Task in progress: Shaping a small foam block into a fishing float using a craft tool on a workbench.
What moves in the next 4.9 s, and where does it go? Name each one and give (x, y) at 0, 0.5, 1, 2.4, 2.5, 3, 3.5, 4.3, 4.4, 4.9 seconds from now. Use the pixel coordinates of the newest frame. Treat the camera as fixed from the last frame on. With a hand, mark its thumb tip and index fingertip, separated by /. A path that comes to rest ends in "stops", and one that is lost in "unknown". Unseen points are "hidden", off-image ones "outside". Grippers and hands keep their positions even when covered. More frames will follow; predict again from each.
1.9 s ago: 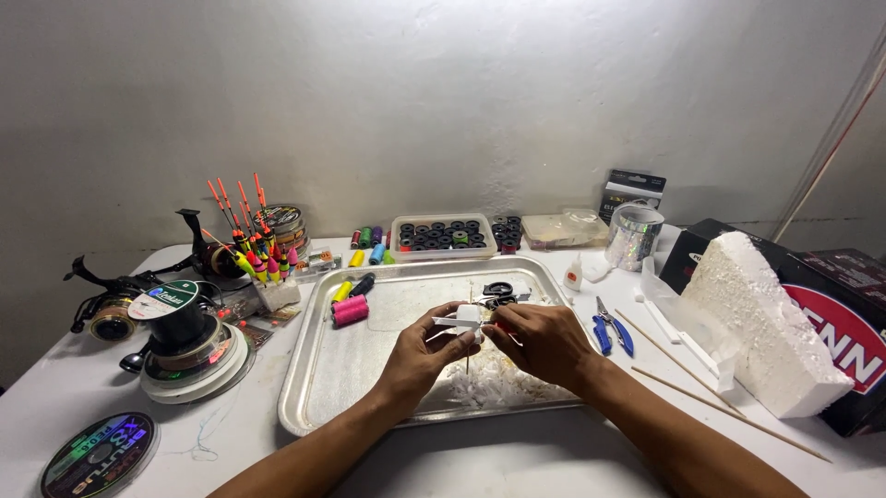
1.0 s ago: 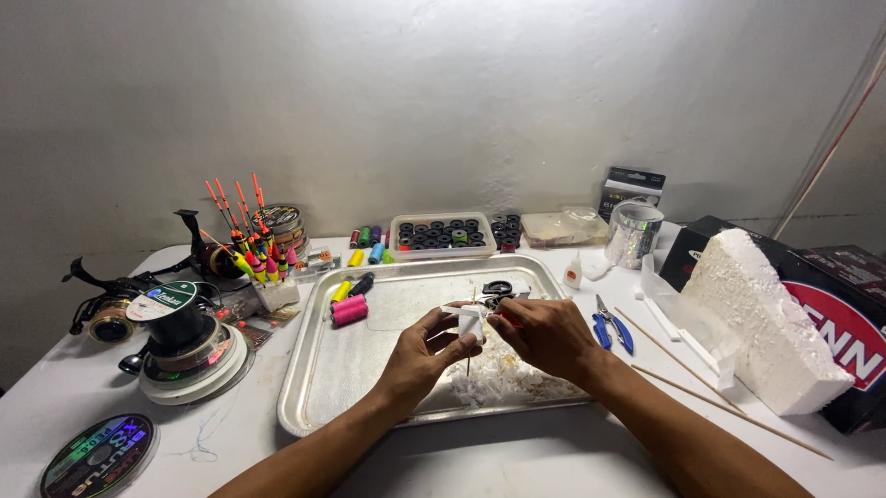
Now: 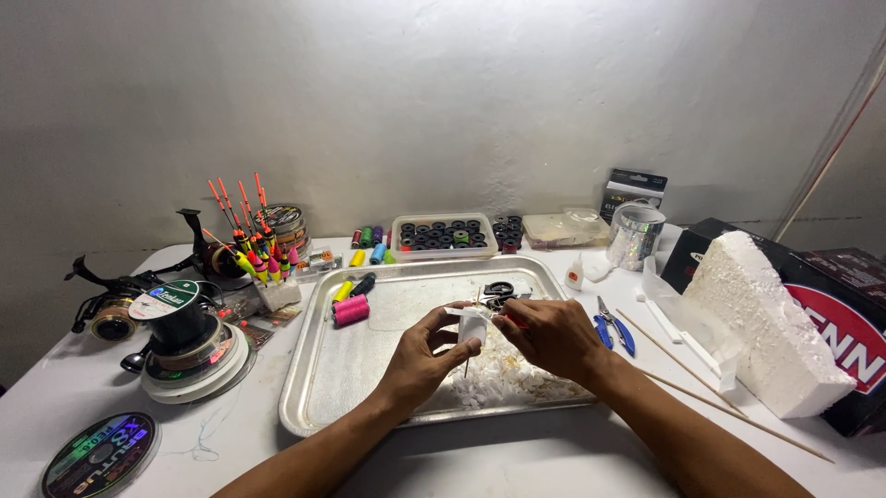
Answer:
red-handled craft knife: (500, 320) (526, 314) (493, 321) (511, 306) (506, 307) (515, 299) (518, 302) (490, 326) (492, 325) (499, 319)
left hand: (478, 344)/(474, 308) (476, 342)/(466, 303) (480, 345)/(474, 310) (469, 338)/(449, 309) (471, 339)/(449, 310) (479, 341)/(456, 319) (469, 331)/(474, 306) (473, 337)/(464, 310) stops
right hand: (497, 320)/(516, 326) (516, 312)/(528, 317) (491, 322)/(508, 327) (504, 305)/(508, 320) (494, 306)/(497, 314) (496, 314)/(497, 320) (501, 306)/(502, 291) (488, 333)/(505, 334) (491, 331)/(510, 333) (494, 328)/(513, 330)

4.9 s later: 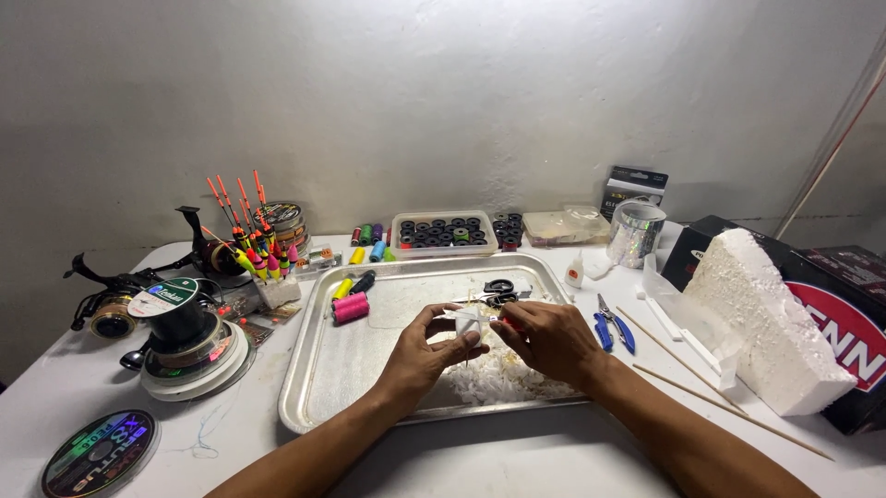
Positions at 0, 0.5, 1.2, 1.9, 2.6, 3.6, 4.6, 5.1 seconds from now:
red-handled craft knife: (498, 317) (503, 316) (527, 301) (491, 325) (507, 315) (501, 320) (492, 326) (491, 324)
right hand: (494, 326)/(513, 328) (500, 320)/(512, 325) (520, 302)/(534, 314) (491, 330)/(504, 333) (501, 321)/(514, 325) (498, 322)/(507, 327) (490, 330)/(501, 333) (490, 326)/(503, 332)

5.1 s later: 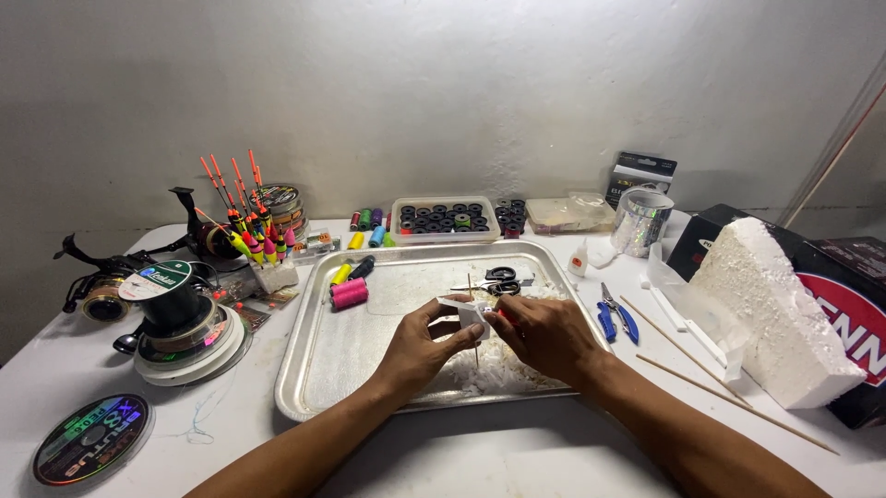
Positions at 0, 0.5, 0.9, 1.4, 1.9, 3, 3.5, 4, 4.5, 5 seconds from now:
red-handled craft knife: (493, 313) (512, 303) (492, 312) (498, 307) (513, 297) (484, 308) (494, 308) (504, 303) (498, 306) (507, 303)
left hand: (484, 330)/(473, 303) (475, 322)/(462, 295) (475, 324)/(461, 293) (478, 325)/(460, 292) (472, 319)/(453, 288) (474, 331)/(459, 294) (473, 329)/(461, 293) (469, 319)/(458, 287) stops

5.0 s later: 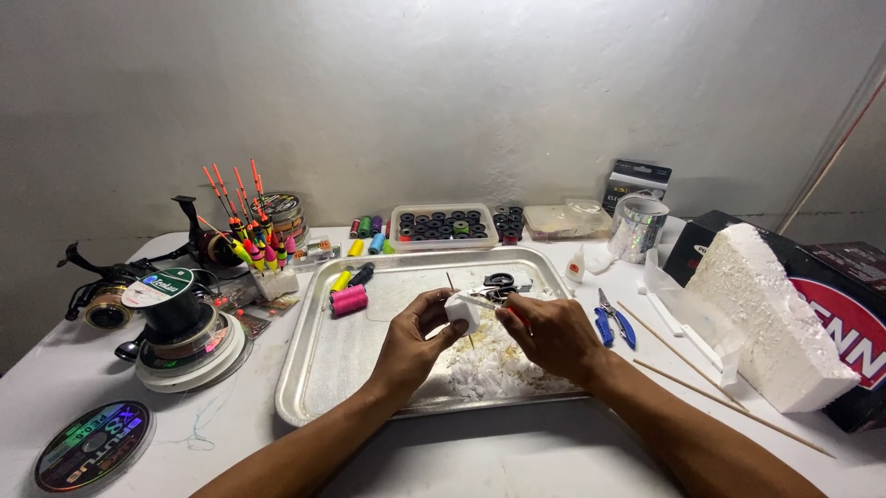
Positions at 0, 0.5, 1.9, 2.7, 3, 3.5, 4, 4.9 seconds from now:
right hand: (503, 311)/(512, 324) (492, 317)/(504, 326) (497, 314)/(508, 322) (494, 314)/(506, 317) (497, 312)/(511, 316) (507, 304)/(519, 315) (496, 314)/(510, 319) (514, 302)/(530, 313)

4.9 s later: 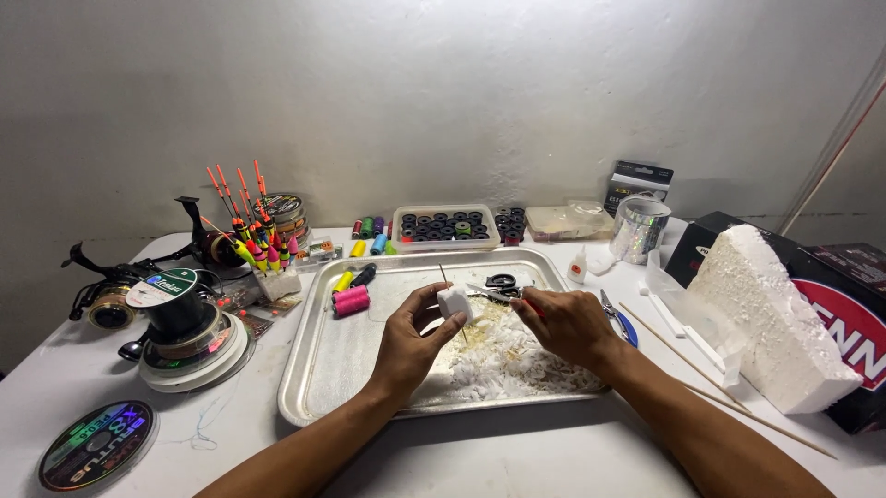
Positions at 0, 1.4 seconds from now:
small white foam block on a thin stick: (454, 303) (472, 320)
red-handled craft knife: (521, 302) (494, 326)
left hand: (468, 319)/(450, 286) (487, 346)/(478, 313)
right hand: (516, 303)/(532, 313) (495, 329)/(509, 329)

